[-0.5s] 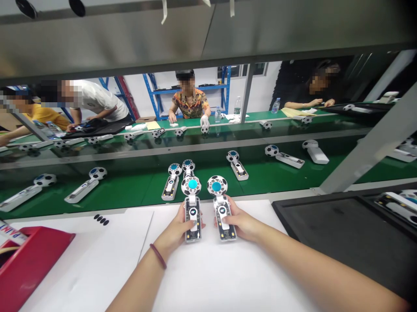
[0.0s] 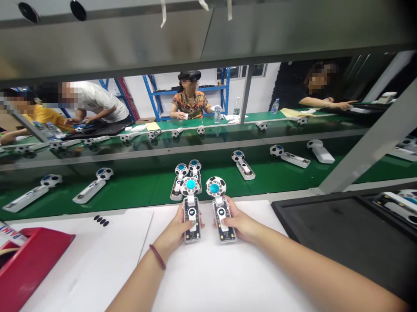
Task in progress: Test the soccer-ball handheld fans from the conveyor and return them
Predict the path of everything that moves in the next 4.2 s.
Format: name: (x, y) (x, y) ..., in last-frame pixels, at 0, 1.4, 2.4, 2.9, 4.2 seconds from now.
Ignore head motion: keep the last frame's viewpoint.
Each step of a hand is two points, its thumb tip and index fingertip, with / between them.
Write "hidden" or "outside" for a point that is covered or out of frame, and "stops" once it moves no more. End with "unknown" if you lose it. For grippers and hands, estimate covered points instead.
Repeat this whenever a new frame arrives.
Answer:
soccer-ball handheld fan: (191, 211) (162, 175) (238, 160) stops
soccer-ball handheld fan: (221, 210) (299, 163) (269, 157) stops
soccer-ball handheld fan: (178, 181) (178, 181) (208, 180) (199, 239) (199, 215)
soccer-ball handheld fan: (194, 170) (194, 170) (239, 178) (248, 216) (228, 207)
left hand: (198, 220)/(193, 202) (170, 173)/(164, 172) (215, 183)/(210, 176) (183, 197)/(208, 217) (207, 223)/(201, 206)
right hand: (221, 223)/(219, 196) (271, 159)/(268, 160) (238, 179)/(237, 172) (259, 182)/(243, 189) (225, 215)/(225, 203)

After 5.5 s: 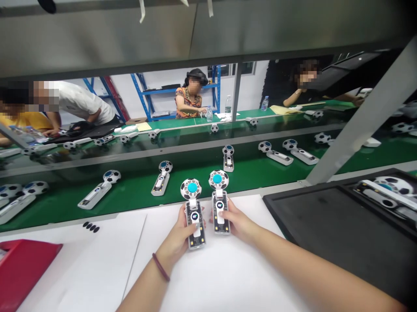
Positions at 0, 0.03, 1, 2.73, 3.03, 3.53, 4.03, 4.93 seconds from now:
soccer-ball handheld fan: (194, 215) (194, 215) (196, 217) (143, 189) (169, 176) (180, 175) stops
soccer-ball handheld fan: (220, 203) (220, 203) (220, 204) (305, 163) (240, 163) (272, 157) stops
soccer-ball handheld fan: (162, 178) (162, 178) (162, 178) (162, 178) (162, 178) (208, 170) (209, 171) (222, 211)
soccer-ball handheld fan: (100, 190) (100, 190) (100, 190) (100, 190) (100, 190) (152, 179) (146, 183) (190, 218)
left hand: (200, 222)/(193, 205) (201, 223)/(193, 205) (203, 226)/(196, 205) (164, 182)/(158, 179) (179, 172)/(173, 164) (153, 182)/(150, 185) (160, 181)/(163, 181) (191, 212)/(190, 206)
right hand: (218, 214)/(217, 199) (218, 214)/(217, 199) (216, 217)/(216, 199) (271, 156)/(273, 151) (233, 161)/(237, 149) (204, 173)/(212, 164) (217, 167)/(216, 168) (218, 204)/(220, 198)

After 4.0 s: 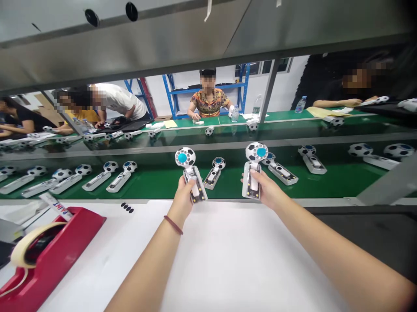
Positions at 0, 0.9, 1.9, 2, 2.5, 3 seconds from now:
soccer-ball handheld fan: (253, 171) (264, 214) (260, 208) (259, 210) stops
soccer-ball handheld fan: (191, 174) (237, 216) (238, 208) (239, 208) (242, 210) (235, 210)
left hand: (193, 174)/(194, 175) (222, 209)/(218, 203) (228, 217)/(218, 198) (228, 217)/(219, 198) (232, 219)/(221, 199) (227, 218)/(218, 200)
right hand: (251, 168)/(248, 169) (252, 206)/(251, 200) (252, 217)/(248, 200) (251, 218)/(247, 201) stops

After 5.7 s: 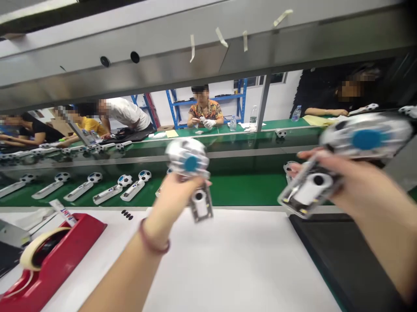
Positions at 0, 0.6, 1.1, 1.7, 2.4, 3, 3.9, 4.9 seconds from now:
soccer-ball handheld fan: (329, 169) (373, 156) stops
soccer-ball handheld fan: (194, 180) (317, 165) stops
soccer-ball handheld fan: (160, 191) (160, 191) (178, 185) hidden (212, 202) (216, 204) stops
soccer-ball handheld fan: (169, 180) (169, 180) (202, 181) (211, 190) (231, 203) (239, 202) (239, 204) (237, 206)
left hand: (206, 175)/(202, 174) (188, 176)/(184, 174) (189, 187)/(187, 191) (197, 177)/(207, 182) (216, 214)/(213, 203) (216, 218)/(212, 204) (218, 219)/(214, 204) (219, 222)/(213, 202)
right hand: (311, 157)/(303, 156) (256, 172)/(257, 162) (197, 190)/(207, 176) (242, 164)/(223, 177) (231, 217)/(231, 199) (237, 215)/(237, 199) (234, 216)/(234, 199) (232, 221)/(234, 200)

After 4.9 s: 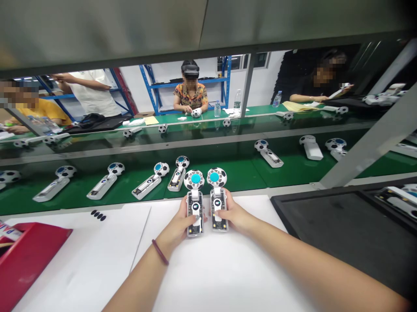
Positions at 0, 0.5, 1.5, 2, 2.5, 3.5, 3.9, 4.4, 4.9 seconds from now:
soccer-ball handheld fan: (194, 204) (193, 204) hidden hidden hidden (233, 157) stops
soccer-ball handheld fan: (218, 200) (217, 200) hidden hidden (254, 164) (319, 148) stops
soccer-ball handheld fan: (179, 172) (179, 172) (179, 172) (179, 172) (179, 172) (232, 183) (226, 196) (216, 200) (217, 200)
soccer-ball handheld fan: (151, 180) (151, 180) (151, 180) (151, 180) (151, 180) (180, 195) (190, 200) (188, 204) (192, 204)

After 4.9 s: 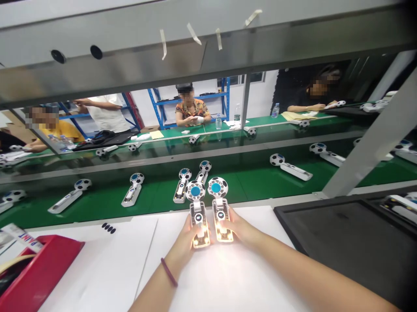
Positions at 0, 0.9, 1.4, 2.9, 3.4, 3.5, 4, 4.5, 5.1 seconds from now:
soccer-ball handheld fan: (221, 211) (223, 209) (223, 209) hidden hidden hidden (262, 172) stops
soccer-ball handheld fan: (198, 215) (198, 214) (197, 214) (191, 214) (192, 215) (192, 215) (190, 214) (186, 213) (191, 214)
soccer-ball handheld fan: (182, 185) (182, 185) (182, 185) (182, 185) (182, 185) (182, 185) (182, 185) (218, 185) (220, 195)
left hand: (205, 222)/(202, 216) (200, 219)/(202, 214) (197, 217)/(201, 215) (195, 215)/(202, 217) (197, 218)/(201, 216) (198, 219)/(202, 217) (197, 218)/(200, 214) (196, 218)/(199, 212) (200, 223)/(201, 216)

